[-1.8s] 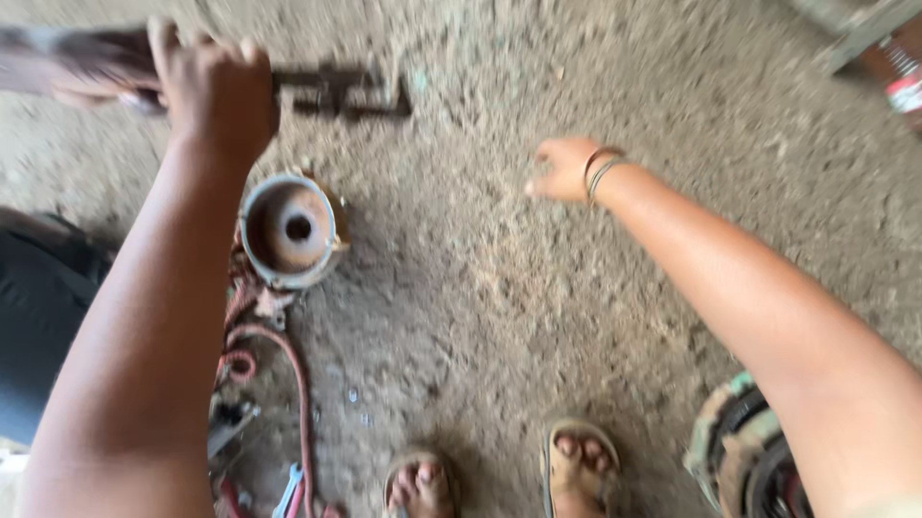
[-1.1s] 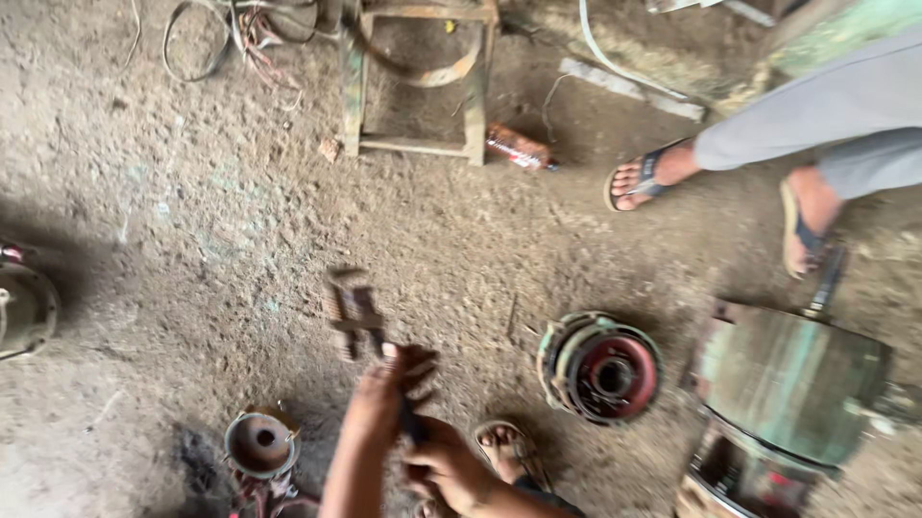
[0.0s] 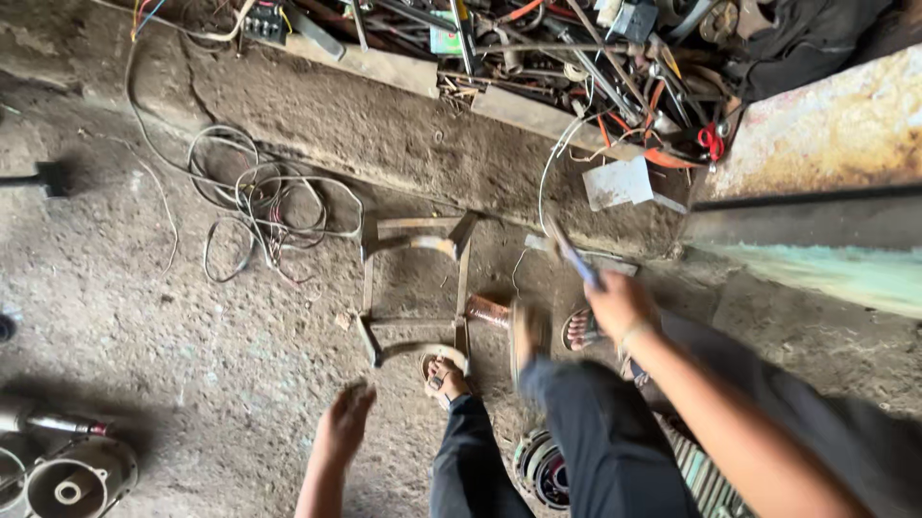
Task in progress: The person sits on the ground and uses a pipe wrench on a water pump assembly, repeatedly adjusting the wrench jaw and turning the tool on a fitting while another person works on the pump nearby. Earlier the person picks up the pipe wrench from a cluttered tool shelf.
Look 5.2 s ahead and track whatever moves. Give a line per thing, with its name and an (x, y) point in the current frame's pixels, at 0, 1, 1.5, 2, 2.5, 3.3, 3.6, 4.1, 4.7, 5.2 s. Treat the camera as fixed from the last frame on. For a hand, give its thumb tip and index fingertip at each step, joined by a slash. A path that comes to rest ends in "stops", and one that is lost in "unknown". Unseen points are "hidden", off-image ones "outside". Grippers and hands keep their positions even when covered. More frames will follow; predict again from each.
small blue-handled pipe wrench: (575, 258) (435, 48) stops
metal frame stand with curved cradles: (415, 291) (404, 312) (399, 313) (393, 318) (391, 311) (395, 303) (391, 303) (394, 290) (396, 293) (405, 297)
left hand: (371, 394)/(364, 385) (360, 277)/(338, 295) (355, 286)/(327, 303) (347, 298)/(321, 307) (351, 293)/(315, 310) (354, 294)/(318, 312) (352, 297)/(315, 314) (359, 289)/(326, 301) (369, 287)/(338, 294) (377, 287)/(348, 299)
right hand: (590, 286)/(596, 287) (467, 277)/(476, 277) (457, 271)/(466, 275) (453, 290)/(455, 291) (447, 290)/(451, 292) (452, 252)/(457, 241) (431, 250)/(448, 256) (414, 263)/(432, 261) (412, 296)/(420, 283) (431, 287)/(434, 268)

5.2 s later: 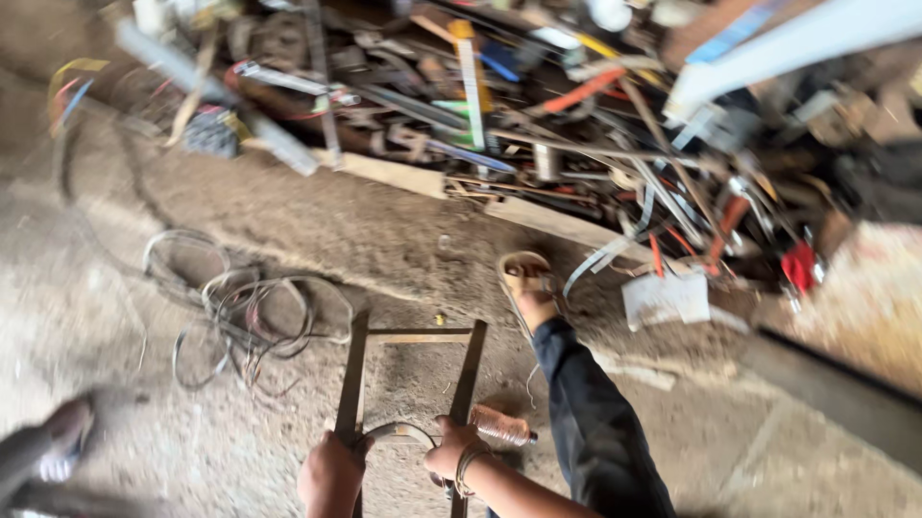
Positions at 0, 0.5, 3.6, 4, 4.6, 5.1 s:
metal frame stand with curved cradles: (408, 424) (424, 426) (402, 399) (404, 443) (416, 443) (430, 426)
large rusty pipe wrench: (386, 99) (386, 99) (386, 99) (386, 99) (386, 99) (378, 80)
right hand: (435, 456)/(441, 414) (437, 454)/(444, 407) (477, 422)/(467, 447) (449, 430)/(440, 450) (453, 410)/(464, 417) (400, 114)/(401, 69)

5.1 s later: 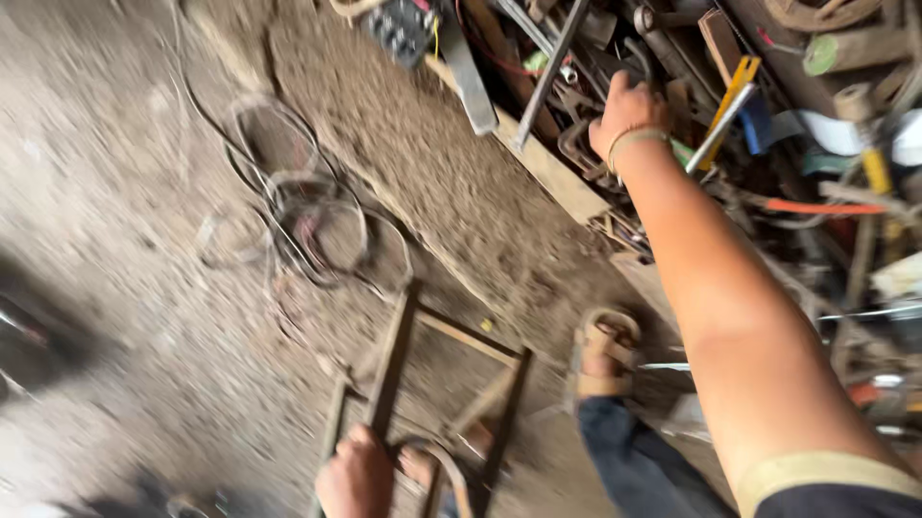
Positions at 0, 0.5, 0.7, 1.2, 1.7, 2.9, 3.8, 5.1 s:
metal frame stand with curved cradles: (425, 424) (430, 420) (428, 418) (421, 390) stops
large rusty pipe wrench: (622, 89) (680, 119) (842, 438) outside hidden hidden hidden outside
left hand: (382, 427)/(356, 437) (393, 422)/(378, 423) (390, 407)/(391, 407) outside unknown
right hand: (594, 123)/(625, 76) (649, 121)/(653, 142) (782, 360)/(773, 345) outside outside outside outside unknown

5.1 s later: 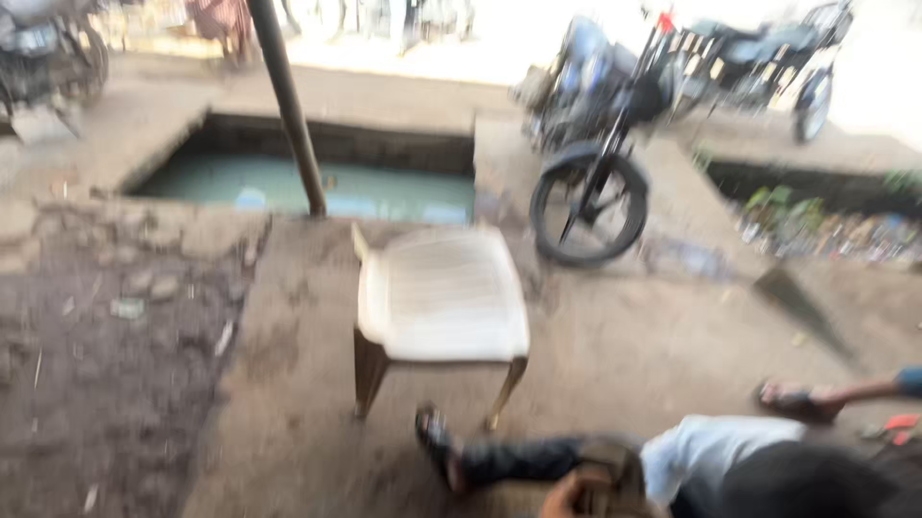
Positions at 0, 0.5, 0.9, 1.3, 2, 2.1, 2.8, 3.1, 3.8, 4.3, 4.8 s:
large rusty pipe wrench: (608, 482) outside outside outside outside outside outside outside outside outside outside
left hand: (620, 493)/(621, 456) outside outside outside outside outside outside outside outside outside outside

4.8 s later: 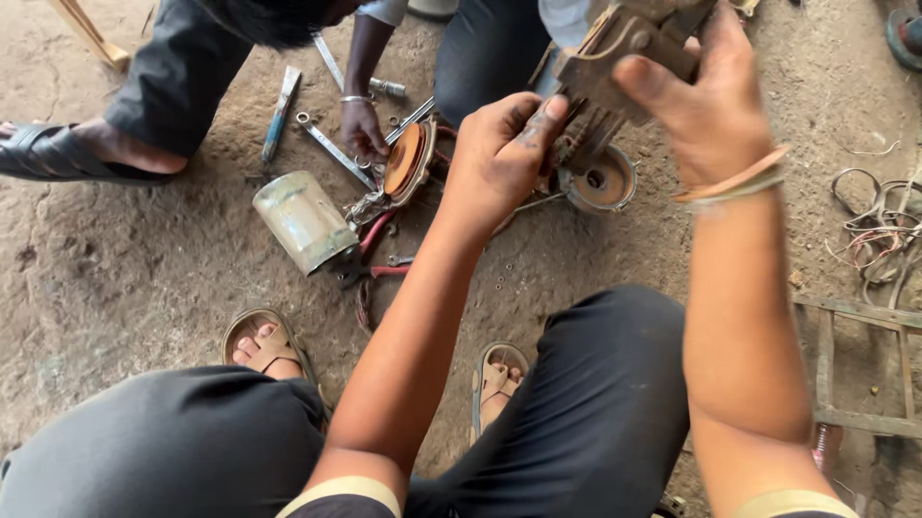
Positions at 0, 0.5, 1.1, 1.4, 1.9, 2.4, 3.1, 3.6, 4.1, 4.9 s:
left hand: (558, 103)/(556, 141) (561, 101)/(555, 140) (569, 92)/(562, 134) (565, 94)/(564, 134) (572, 98)/(569, 131) (566, 94)/(567, 130) (572, 99)/(572, 129) (591, 110)/(579, 106) (588, 108)/(570, 96) (552, 118)/(543, 129)
right hand: (618, 75)/outside (624, 92)/(659, 20) (652, 68)/(682, 3) (650, 78)/outside (627, 79)/outside (651, 71)/outside (628, 76)/(676, 5) unknown

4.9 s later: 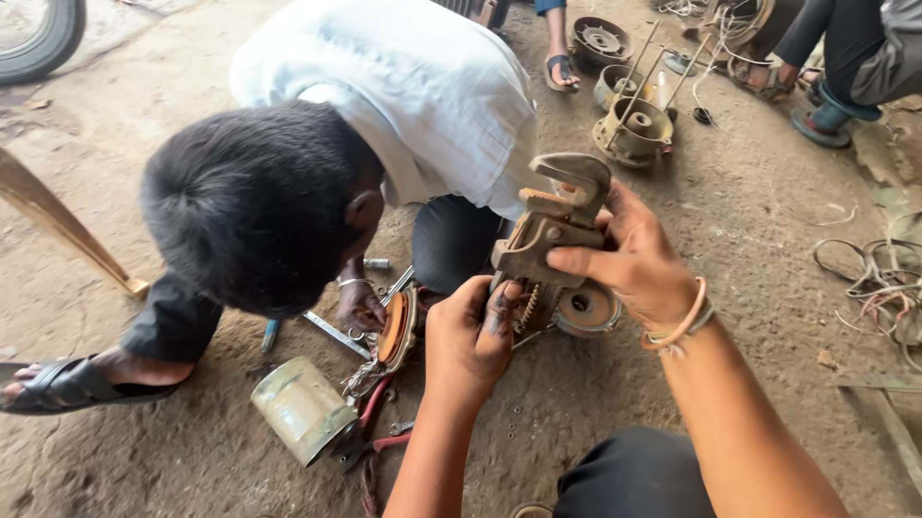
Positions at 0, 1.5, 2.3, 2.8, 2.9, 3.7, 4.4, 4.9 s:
large rusty pipe wrench: (533, 266) (596, 363) (557, 369) (540, 372) (532, 365) (522, 353) (521, 342) (523, 356)
left hand: (511, 284)/(508, 291) (576, 372)/(563, 376) (557, 369)/(558, 373) (534, 369)/(537, 368) (532, 362)/(533, 366) (521, 355)/(520, 366) (524, 354)/(523, 353) (523, 381)/(524, 366)
right hand: (555, 259)/(559, 180) (621, 366)/(632, 335) (566, 351)/(573, 337) unknown

